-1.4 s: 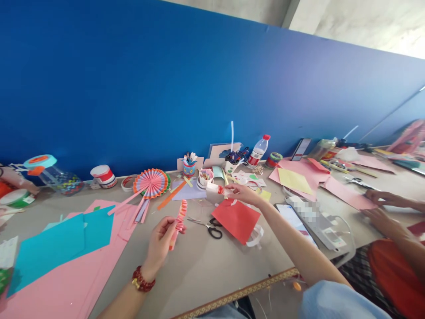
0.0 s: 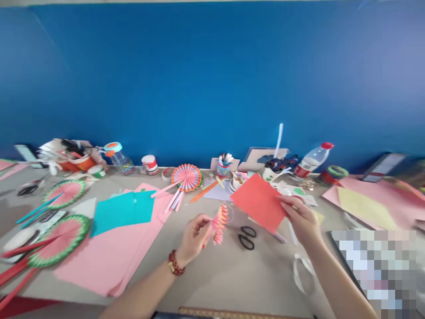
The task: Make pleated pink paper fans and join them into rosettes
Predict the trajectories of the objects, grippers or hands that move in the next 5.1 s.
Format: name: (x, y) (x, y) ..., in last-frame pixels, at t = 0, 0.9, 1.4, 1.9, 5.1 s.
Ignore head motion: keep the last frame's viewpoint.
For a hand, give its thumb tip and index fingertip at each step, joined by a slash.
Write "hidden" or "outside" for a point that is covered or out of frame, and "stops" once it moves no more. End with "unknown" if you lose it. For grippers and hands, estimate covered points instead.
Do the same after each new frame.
pleated pink paper fan: (218, 225) (234, 290) (232, 291) (222, 279) hidden
red paper sheet: (260, 202) (144, 214) (150, 212) (148, 197) (148, 197)
white tape roll: (304, 274) (304, 274) (304, 274) (304, 274) (235, 183)
left hand: (210, 222)/(212, 227) (222, 260)/(231, 267) (219, 258)/(228, 265) (213, 251)/(221, 254) unknown
right hand: (280, 201)/(275, 197) (155, 222)/(155, 212) (156, 223)/(158, 222) unknown

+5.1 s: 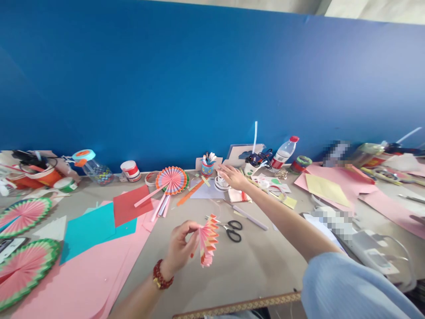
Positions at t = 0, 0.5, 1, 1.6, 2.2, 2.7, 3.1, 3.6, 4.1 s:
pleated pink paper fan: hidden (206, 240) (205, 240) (204, 233) (202, 230) (202, 230) (202, 230) (200, 229) (192, 218)
white card wound with red thread: (239, 196) (239, 196) (239, 196) (239, 196) (250, 194) (247, 193) (243, 192) (241, 194) (242, 202)
red thread strand: hidden hidden hidden hidden hidden hidden (263, 141) (268, 121) (216, 214)
right hand: (221, 176)/(216, 171) (222, 179)/(221, 163) (223, 176)/(224, 169) (223, 184)/(221, 182) (228, 203)/(227, 199) unknown

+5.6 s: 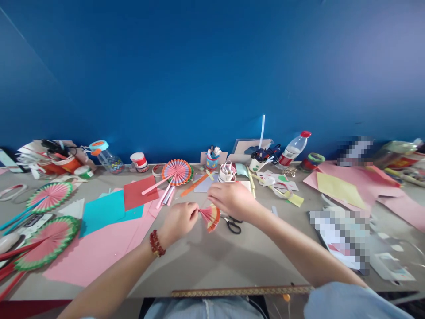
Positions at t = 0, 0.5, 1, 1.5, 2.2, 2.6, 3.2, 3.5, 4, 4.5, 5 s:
pleated pink paper fan: (211, 216) (192, 200) (190, 190) (197, 191) (212, 216) (187, 190) (196, 183) (196, 196) (197, 196) (195, 190) (204, 208)
left hand: (195, 211)/(196, 217) (192, 199)/(193, 205) (189, 192)/(190, 195) (187, 196)/(188, 200) (196, 208)/(198, 214) (189, 190)/(189, 194) (187, 190)/(190, 193) (188, 196)/(189, 202) (193, 197)/(194, 202) (189, 196)/(192, 197) (191, 205)/(192, 210)
right hand: (212, 197)/(214, 200) (210, 198)/(211, 202) (206, 207)/(206, 210) (205, 203)/(201, 205) (203, 184)/(204, 189) (203, 200)/(207, 206) (203, 203)/(204, 208) (205, 199)/(204, 201) (201, 192)/(204, 196) (203, 205)/(202, 208) (202, 198)/(202, 201)

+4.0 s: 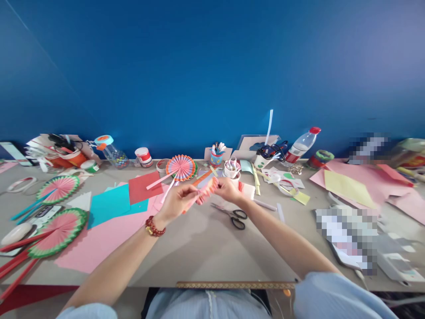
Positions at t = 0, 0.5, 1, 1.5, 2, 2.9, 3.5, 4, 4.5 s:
pleated pink paper fan: (203, 191) (200, 185) (208, 203) (196, 190) (201, 189) (191, 192) (189, 202) (195, 209) (194, 210)
red thread strand: hidden hidden hidden (202, 195) (201, 196) (201, 198) (206, 208) stops
left hand: (199, 193)/(199, 198) (194, 191)/(196, 193) (196, 200)/(197, 206) (196, 191)/(197, 195) (193, 193)/(194, 197) (196, 193)/(195, 194) (194, 203)/(192, 204) (200, 209)/(197, 208) (200, 210)/(198, 210)
right hand: (207, 188)/(209, 192) (208, 200)/(207, 204) (207, 194)/(207, 196) (205, 193)/(207, 197) (206, 203)/(203, 205) (206, 199)/(204, 204) (216, 208)/(219, 211) (203, 216)/(203, 207) (206, 212)/(207, 215)

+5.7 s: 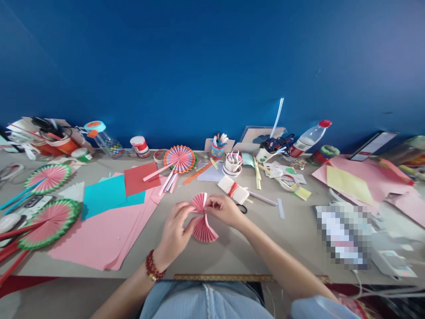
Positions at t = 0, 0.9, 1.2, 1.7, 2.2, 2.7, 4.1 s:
pleated pink paper fan: (203, 219) (211, 220) (210, 223) (210, 223) (209, 222) (210, 224) (207, 225)
red thread strand: (204, 208) (214, 206) (216, 208) (222, 205) (216, 212) (215, 212) (211, 215)
left hand: (197, 219)/(199, 209) (216, 214)/(219, 210) (219, 213)/(221, 212) (217, 212)/(216, 215) (218, 213)/(216, 214) (215, 214)/(213, 215) (210, 212)/(208, 213)
right hand: (205, 209)/(207, 213) (216, 210)/(217, 213) (219, 211)/(219, 213) (232, 213)/(227, 211) (222, 213)/(219, 216) (217, 214)/(215, 215) (213, 218)/(212, 221)

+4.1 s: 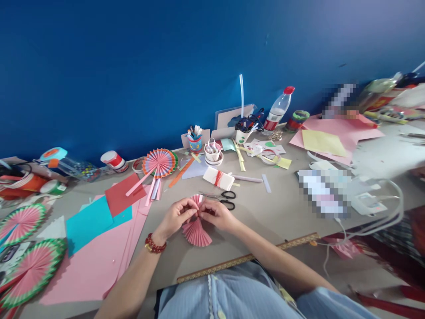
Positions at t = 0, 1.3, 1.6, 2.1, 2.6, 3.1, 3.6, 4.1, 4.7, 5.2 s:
red thread strand: (199, 211) (198, 212) (198, 212) (205, 215) (205, 214) (201, 218) (201, 219) (200, 215) stops
left hand: (197, 209)/(196, 210) (197, 209)/(196, 210) (196, 210)/(196, 211) (195, 212)/(197, 214) (192, 216)/(193, 217) (192, 214)/(194, 218) (194, 214)/(193, 217) (195, 211)/(196, 214) (196, 216)/(198, 215) (199, 217)/(201, 219)
right hand: (201, 213)/(201, 216) (198, 218)/(202, 218) (202, 215)/(201, 219) (215, 215)/(215, 221) (214, 214)/(219, 216) (208, 212)/(211, 217) (208, 213)/(211, 221) (204, 218)/(205, 222) (201, 213)/(206, 222) (201, 210)/(206, 219)

